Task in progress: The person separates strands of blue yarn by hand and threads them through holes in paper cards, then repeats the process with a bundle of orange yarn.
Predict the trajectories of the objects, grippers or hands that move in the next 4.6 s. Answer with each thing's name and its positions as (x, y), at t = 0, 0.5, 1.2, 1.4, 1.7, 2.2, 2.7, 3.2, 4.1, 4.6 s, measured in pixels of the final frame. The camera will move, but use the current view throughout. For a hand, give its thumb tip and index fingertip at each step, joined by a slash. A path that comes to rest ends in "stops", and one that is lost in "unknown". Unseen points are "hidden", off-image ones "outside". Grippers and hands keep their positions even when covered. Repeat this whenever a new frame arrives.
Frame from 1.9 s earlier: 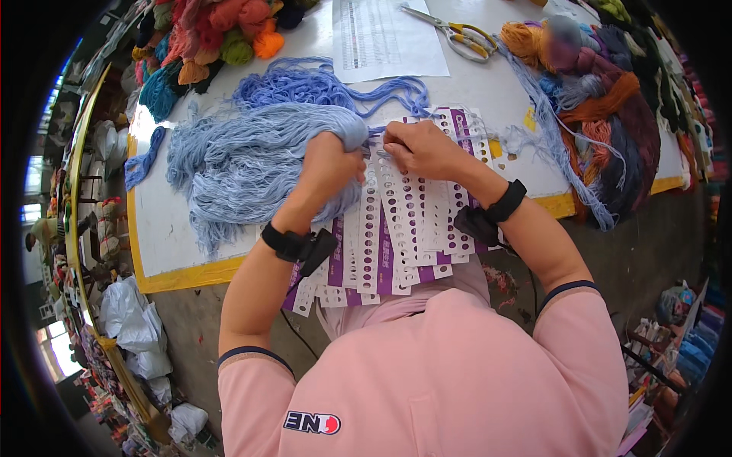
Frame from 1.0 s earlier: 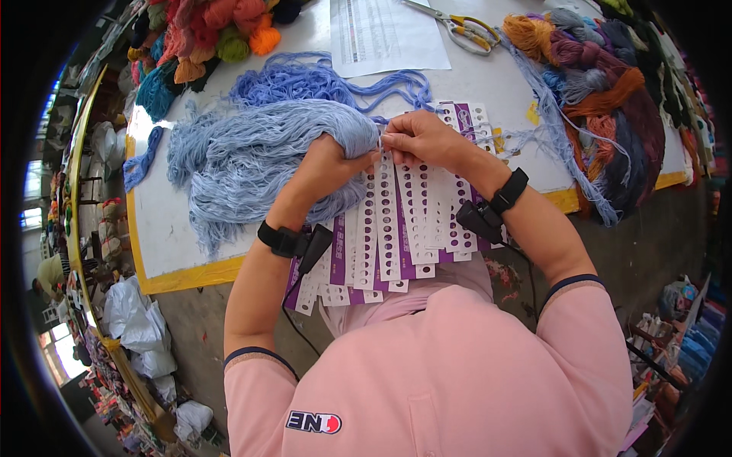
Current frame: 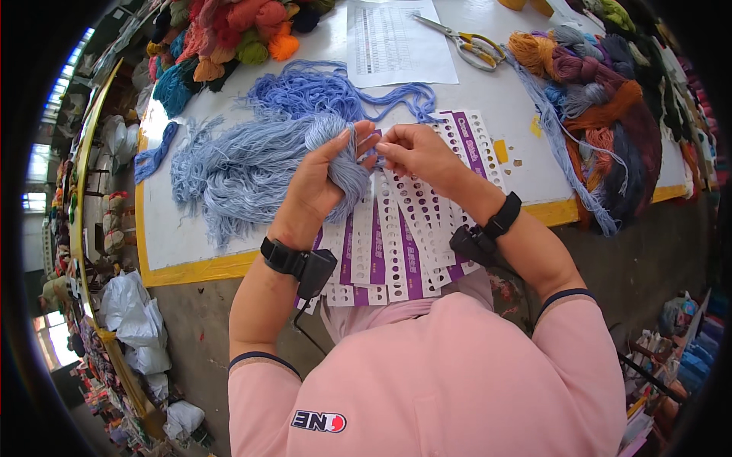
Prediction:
large light blue yarn bundle: (263, 163) (264, 162) (265, 160) (264, 160) (265, 161) (264, 163) (227, 159) (276, 148) (284, 147) (286, 144)
light blue yarn strands: hidden hidden hidden hidden hidden (377, 167) (581, 133) (504, 137) (508, 139) (512, 142)
left hand: (346, 130)/(367, 126) (345, 135)/(372, 130) (356, 150)/(359, 131) (368, 151)/(363, 125) (369, 154)/(363, 126) (359, 165)/(368, 155) (163, 136)/(174, 122) (397, 147)/(396, 149) (396, 156)/(400, 158) (385, 146)/(390, 147)
right hand: (378, 149)/(379, 152) (369, 156)/(371, 160) (388, 149)/(385, 159) (384, 153)/(379, 165) (387, 151)/(382, 162) (390, 162)/(390, 174) (679, 140)/(677, 144) (426, 146)/(425, 151) (415, 147)/(418, 150) (412, 161)/(418, 156)

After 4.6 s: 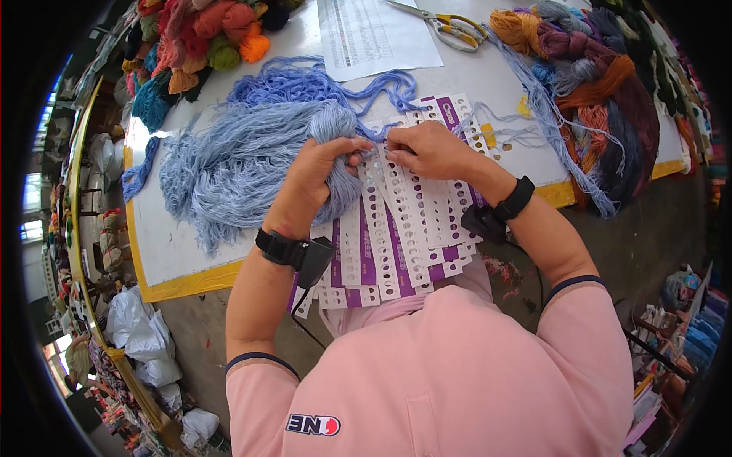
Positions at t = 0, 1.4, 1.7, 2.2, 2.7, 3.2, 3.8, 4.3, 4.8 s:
large light blue yarn bundle: (257, 154) (261, 152) (264, 155) (225, 166) (255, 162) stops
light blue yarn strands: (494, 126) (494, 130) (488, 129) (301, 141) hidden hidden hidden hidden hidden
left hand: (360, 143)/(365, 144) (375, 145)/(376, 143) (378, 153)/(378, 144) (195, 123)/(210, 114) (349, 131)/(370, 125) (356, 144)/(359, 121) (362, 146)/(359, 123) stops
right hand: (390, 155)/(397, 149) (391, 141)/(393, 152) (384, 144)/(389, 154) (400, 137)/(386, 131) (351, 150)/(352, 155) (376, 141)/(372, 152) (378, 146)/(374, 159) stops

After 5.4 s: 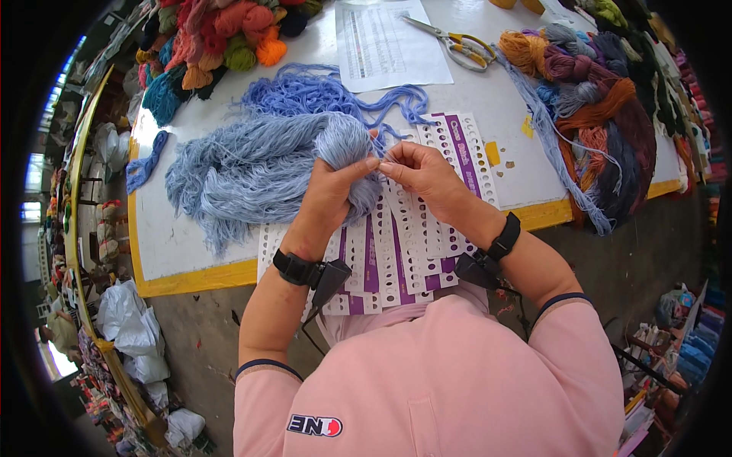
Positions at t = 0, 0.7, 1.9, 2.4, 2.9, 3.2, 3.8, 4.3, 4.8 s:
large light blue yarn bundle: (269, 162) (218, 164) (280, 152) (278, 154) (259, 147) (254, 153) (276, 153) (278, 152) (239, 146)
light blue yarn strands: (379, 161) (451, 98) (507, 139) (506, 142) (376, 144) (333, 140) hidden hidden hidden
light blue yarn strands: hidden hidden hidden hidden hidden hidden hidden (387, 150) (601, 150)
white and purple punched card: hidden (409, 217) (423, 221) stops
left hand: (374, 161)/(371, 136) (140, 160)/(147, 143) (400, 159)/(405, 158) (392, 157)/(391, 158) (331, 119)/(332, 119) (253, 100)/(267, 101) (363, 141)/(383, 138) (373, 148)/(384, 139) (176, 117)/(190, 98)
right hand: (383, 165)/(387, 167) (637, 118)/(639, 132) (417, 158)/(416, 159) (415, 153)/(419, 157) (417, 155)/(419, 165) (415, 159)/(419, 168) (389, 154)/(387, 159) (398, 163)/(397, 172) (688, 170)/(687, 172)

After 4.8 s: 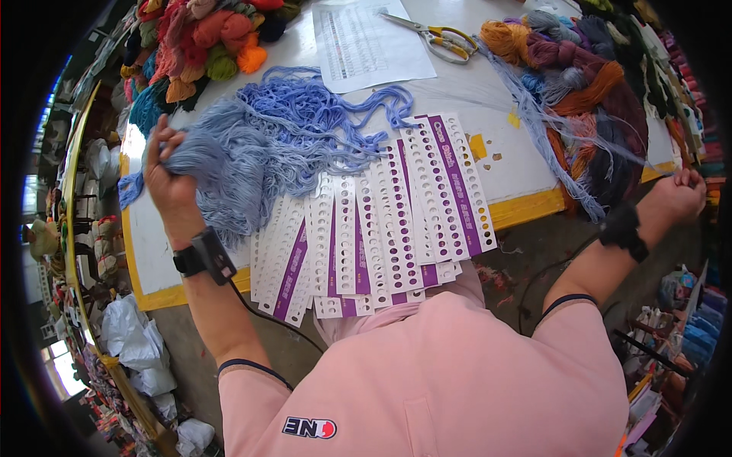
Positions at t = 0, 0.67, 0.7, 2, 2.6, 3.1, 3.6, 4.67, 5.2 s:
large light blue yarn bundle: (223, 158) (268, 151) (268, 151) (270, 152) (279, 153) (241, 155) (265, 159) (267, 159) (273, 157)
light blue yarn strands: (589, 135) (484, 127) (484, 127) (493, 134) (495, 148) (326, 134) hidden hidden hidden
light blue yarn strands: hidden hidden hidden hidden hidden hidden hidden (375, 153) (387, 129)
white and purple punched card: (452, 186) (438, 198) (438, 198) (415, 214) (416, 216) (410, 217) hidden hidden hidden
left hand: (160, 135)/(172, 115) (396, 151)/(399, 150) (397, 152)/(399, 151) (386, 155)/(388, 156) (404, 157)/(404, 152) (222, 104)/(234, 101) (349, 135)/(373, 129) (367, 155)/(366, 131) (247, 132)/(272, 108)
right hand: (681, 150)/(680, 153) (425, 138)/(421, 150) (425, 138)/(420, 151) (409, 146)/(411, 146) (405, 154)/(409, 157) (410, 155)/(414, 162) (354, 157)/(355, 162) (388, 156)/(390, 159) (485, 122)/(475, 129)

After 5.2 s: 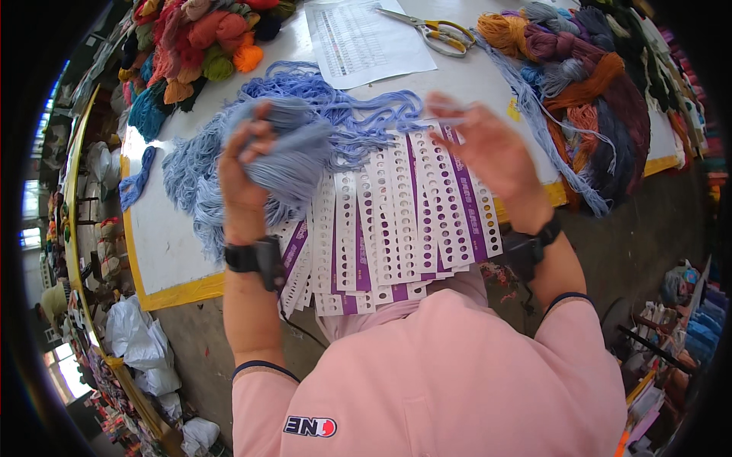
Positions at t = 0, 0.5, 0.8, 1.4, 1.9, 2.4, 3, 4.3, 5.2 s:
light blue yarn strands: (383, 123) (517, 131) (496, 126) (496, 129) (499, 129) (500, 128) (502, 135) hidden hidden
white and purple punched card: (455, 197) (455, 197) (449, 198) (442, 205) (438, 208) (435, 210) (426, 214) hidden hidden
left hand: (242, 131)/(267, 106) (346, 120)/(361, 124) (394, 142)/(401, 145) (408, 151)/(411, 152) (404, 154)/(404, 158) (399, 150)/(405, 148) (386, 141)/(386, 142) (348, 129)/(371, 121) (361, 144)/(372, 125)
right hand: (483, 114)/(473, 122) (447, 125)/(445, 133) (433, 130)/(429, 141) (421, 141)/(421, 151) (417, 144)/(421, 147) (417, 142)/(417, 138) (414, 146)/(418, 144) (366, 151)/(367, 155) (375, 150)/(377, 153)

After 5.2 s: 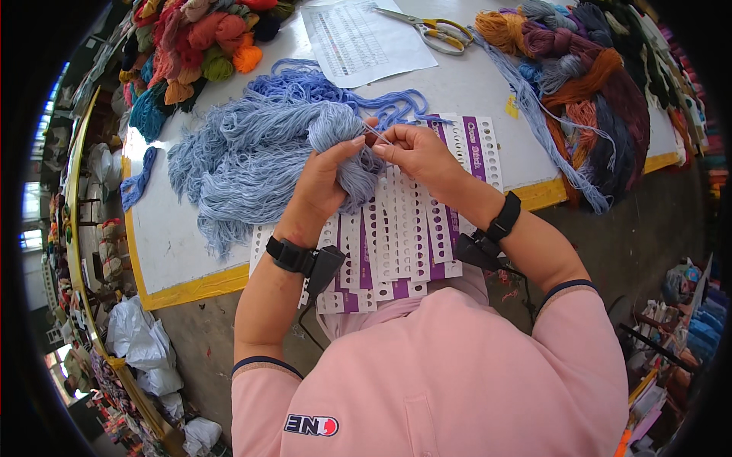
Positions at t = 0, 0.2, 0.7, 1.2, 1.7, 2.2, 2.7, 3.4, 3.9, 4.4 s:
large light blue yarn bundle: (269, 152) (268, 153) (269, 153) (238, 148) (281, 140) (283, 139) (282, 142) (282, 141) (275, 141) (269, 133)
light blue yarn strands: hidden hidden (377, 132) (441, 88) (512, 133) (514, 131) (513, 133) (513, 133) (510, 135) (386, 128)
white and purple punched card: hidden hidden hidden (440, 189) (449, 193) (451, 199) (450, 201) (450, 198) (452, 201) (456, 200)
left hand: (362, 142)/(373, 123) (362, 142)/(374, 125) (370, 148)/(374, 127) (175, 128)/(184, 111) (398, 128)/(405, 129) (417, 139)/(415, 140) (409, 136)/(408, 143) (394, 137)/(392, 137) (389, 137)/(388, 142) (345, 103)/(346, 101)
right hand: (376, 148)/(378, 151) (378, 149)/(377, 151) (388, 141)/(388, 145) (590, 95)/(586, 101) (437, 128)/(436, 130) (429, 131)/(431, 136) (429, 130)/(430, 132) (425, 131)/(429, 136) (422, 135)/(429, 135) (429, 134)/(431, 142)

